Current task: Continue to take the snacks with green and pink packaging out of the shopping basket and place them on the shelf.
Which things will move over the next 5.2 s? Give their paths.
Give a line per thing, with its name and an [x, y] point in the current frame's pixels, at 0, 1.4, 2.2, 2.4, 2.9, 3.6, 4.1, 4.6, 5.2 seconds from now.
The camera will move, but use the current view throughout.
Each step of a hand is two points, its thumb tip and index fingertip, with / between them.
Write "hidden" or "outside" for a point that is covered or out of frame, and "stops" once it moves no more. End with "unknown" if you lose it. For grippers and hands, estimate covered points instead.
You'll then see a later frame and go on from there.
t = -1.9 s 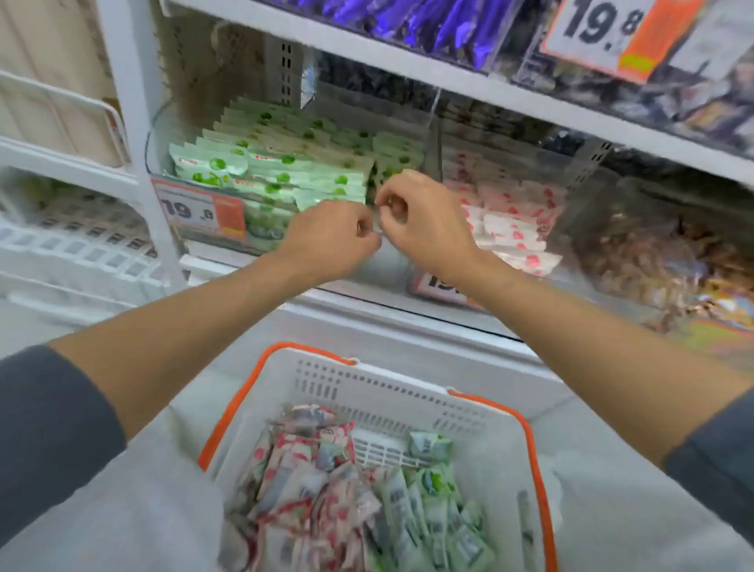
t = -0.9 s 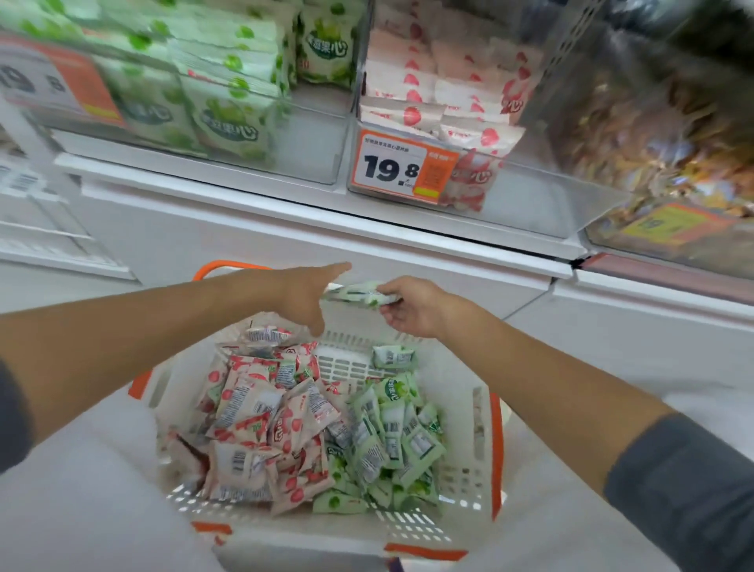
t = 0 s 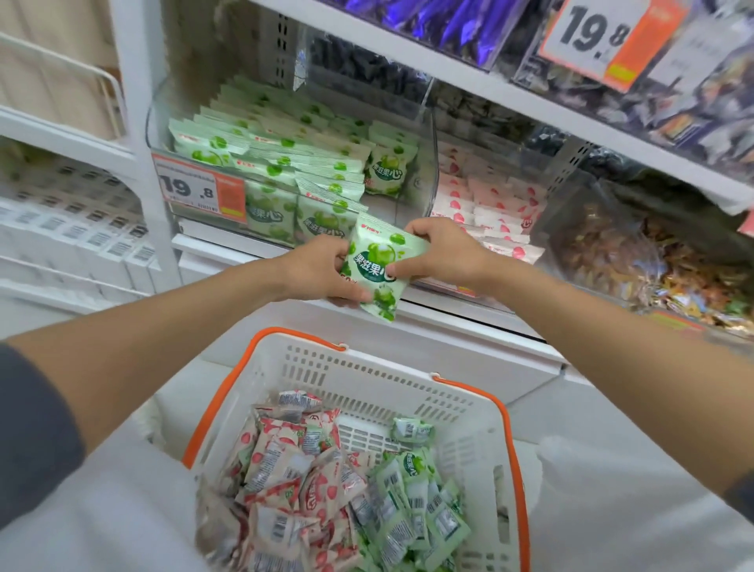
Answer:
green snack packet: [379, 265] [387, 179] stops
green snack packet: [412, 432] [412, 432] [412, 432] [412, 432] [412, 432] [396, 432] [391, 344] [395, 330] [406, 145]
left hand: [370, 302]/[371, 280] [364, 160]/[354, 137] [363, 153]/[358, 137] [365, 139]/[365, 142] [383, 355]/[372, 366] [374, 389]/[369, 390] [392, 381]/[394, 357] [403, 367]/[393, 344] [354, 153]/[352, 138]
right hand: [387, 275]/[398, 259] [392, 175]/[392, 163] [397, 147]/[394, 152] [387, 151]/[375, 148] [422, 370]/[413, 369] [419, 426]/[415, 424] [415, 340]/[402, 321] [404, 340]/[402, 330] [412, 151]/[424, 147]

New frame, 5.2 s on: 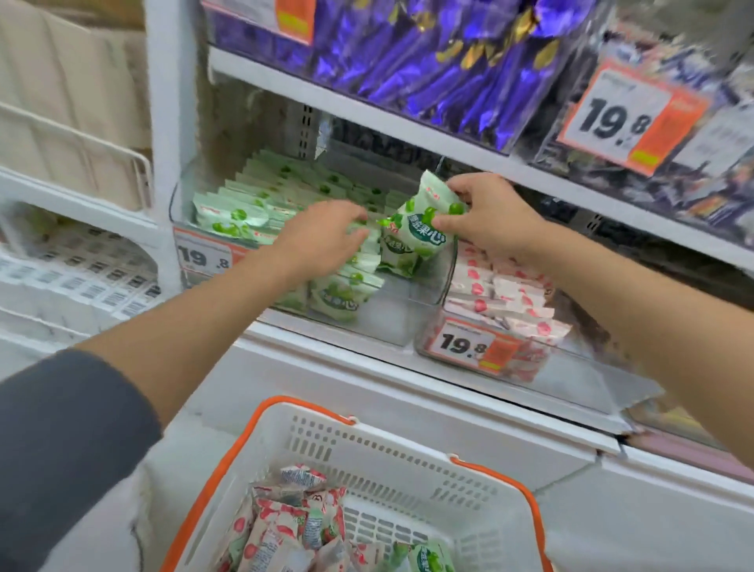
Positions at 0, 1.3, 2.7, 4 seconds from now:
green snack packet: [424, 218] [401, 252] [412, 260] hidden
green snack packet: [430, 559] hidden [421, 430] [401, 263]
left hand: [372, 225]/[370, 209] [383, 245]/[374, 225] [418, 469]/[410, 437] [359, 251]/[359, 230]
right hand: [431, 225]/[442, 220] [408, 224]/[404, 216] [433, 442]/[427, 418] [393, 263]/[401, 239]

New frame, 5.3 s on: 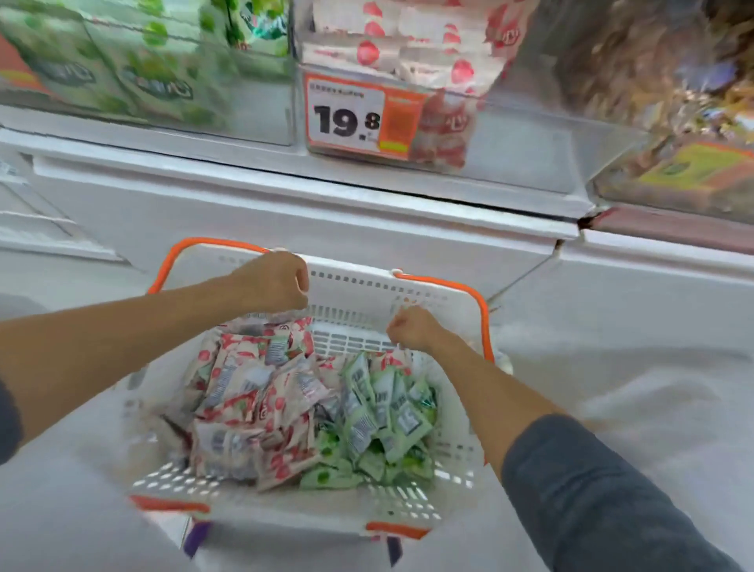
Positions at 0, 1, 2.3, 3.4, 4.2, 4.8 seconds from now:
green snack packet: [384, 395] [289, 203] [256, 9] [254, 19] stops
green snack packet: [358, 380] [358, 380] [358, 380] [358, 380] [369, 315] [326, 240]
left hand: [301, 299]/[306, 294] [289, 215]/[276, 226] [165, 29]/outside [250, 119]/[251, 127] [310, 336]/[327, 288] [318, 224]/[306, 256]
right hand: [392, 336]/[393, 340] [270, 167]/[285, 179] [226, 40]/outside [283, 82]/[271, 85] [385, 309]/[379, 311] [351, 214]/[327, 238]

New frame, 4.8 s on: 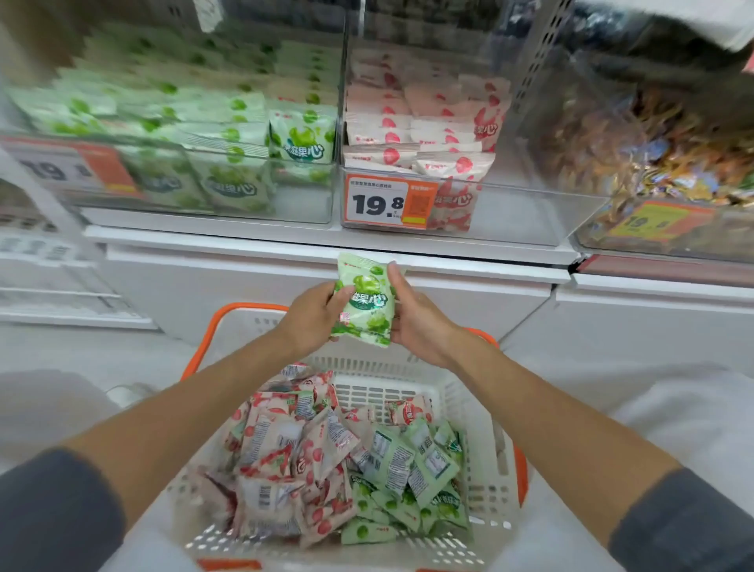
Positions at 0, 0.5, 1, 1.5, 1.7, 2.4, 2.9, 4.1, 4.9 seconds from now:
green snack packet: [365, 300] [348, 238] [278, 102] [296, 140] [296, 138] [300, 132] [300, 132] [300, 132] hidden
green snack packet: [431, 462] [431, 462] [431, 462] [431, 462] [431, 462] [431, 462] [431, 462] [276, 202] [292, 139]
left hand: [352, 286]/[343, 314] [346, 225]/[318, 252] [238, 158]/[229, 112] [243, 164]/[227, 113] [242, 164]/[226, 115] [255, 147]/[252, 132] [334, 348]/[337, 350] [251, 147]/[249, 210] [242, 165]/[226, 112]
right hand: [380, 276]/[358, 297] [356, 254]/[358, 240] [296, 123]/[302, 88] [302, 150]/[305, 121] [298, 153]/[302, 118] [309, 110]/[292, 113] [423, 411]/[437, 416] [292, 150]/[320, 196] [287, 152]/[309, 115]

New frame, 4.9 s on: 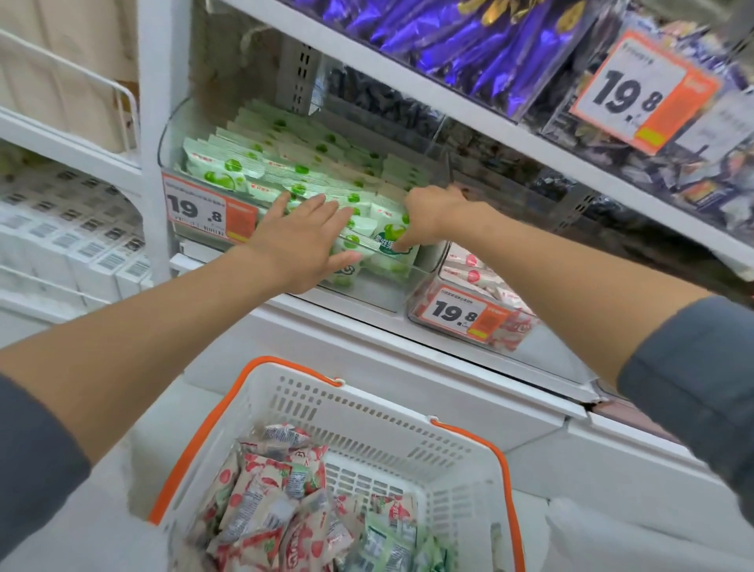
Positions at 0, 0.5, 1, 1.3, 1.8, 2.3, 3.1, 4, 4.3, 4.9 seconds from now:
green snack packet: [383, 548] [383, 548] [383, 548] [383, 548] [383, 548] [399, 433] [420, 285] [391, 264] [387, 260] [393, 258]
left hand: [358, 252]/[351, 203] [359, 252]/[349, 204] [366, 243]/[354, 202] [394, 319]/[395, 322] [357, 437]/[343, 448] [396, 402]/[373, 447] [383, 240]/[398, 283] [368, 266]/[362, 221] stops
right hand: [386, 246]/[414, 224] [410, 234]/[423, 222] [412, 211]/[412, 214] [428, 302]/[415, 298] [426, 559]/[417, 533] [407, 449]/[402, 444] [418, 299]/[418, 291] [394, 253]/[392, 235] [411, 246]/[414, 238] [407, 224]/[414, 231]

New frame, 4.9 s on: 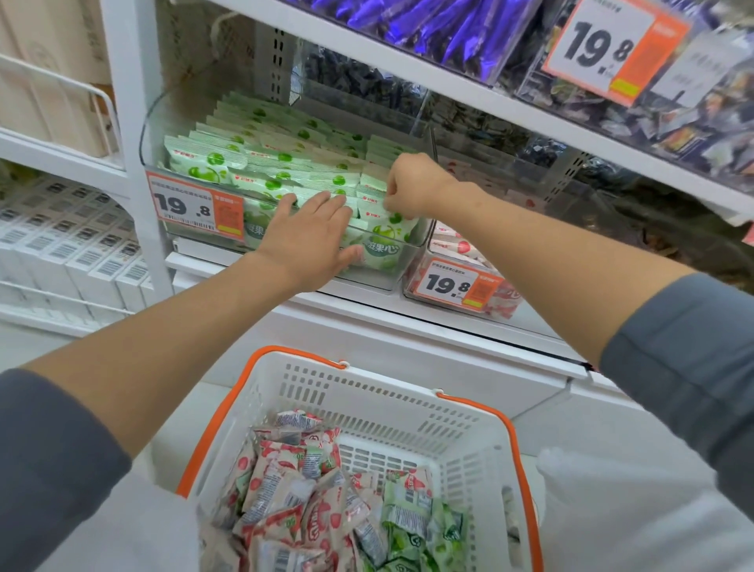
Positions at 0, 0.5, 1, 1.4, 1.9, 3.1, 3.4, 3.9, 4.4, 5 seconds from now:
green snack packet: [448, 527] [448, 527] [449, 501] [422, 377] [421, 290] [401, 209] [380, 243] [379, 248] [381, 247] [387, 252]
left hand: [360, 243]/[347, 206] [382, 370]/[382, 373] [383, 419]/[376, 425] [404, 335]/[389, 376] [400, 242]/[378, 282] [341, 203]/[333, 220] [332, 195]/[329, 207] [368, 209]/[371, 213] [369, 199]/[369, 202] [368, 214]/[371, 230]
right hand: [393, 202]/[400, 209] [422, 384]/[420, 391] [435, 487]/[449, 486] [443, 376]/[423, 383] [422, 305]/[418, 296] [404, 204]/[408, 185] [382, 227]/[383, 222] [385, 235]/[401, 222] [386, 229]/[407, 213] [410, 215]/[394, 217]

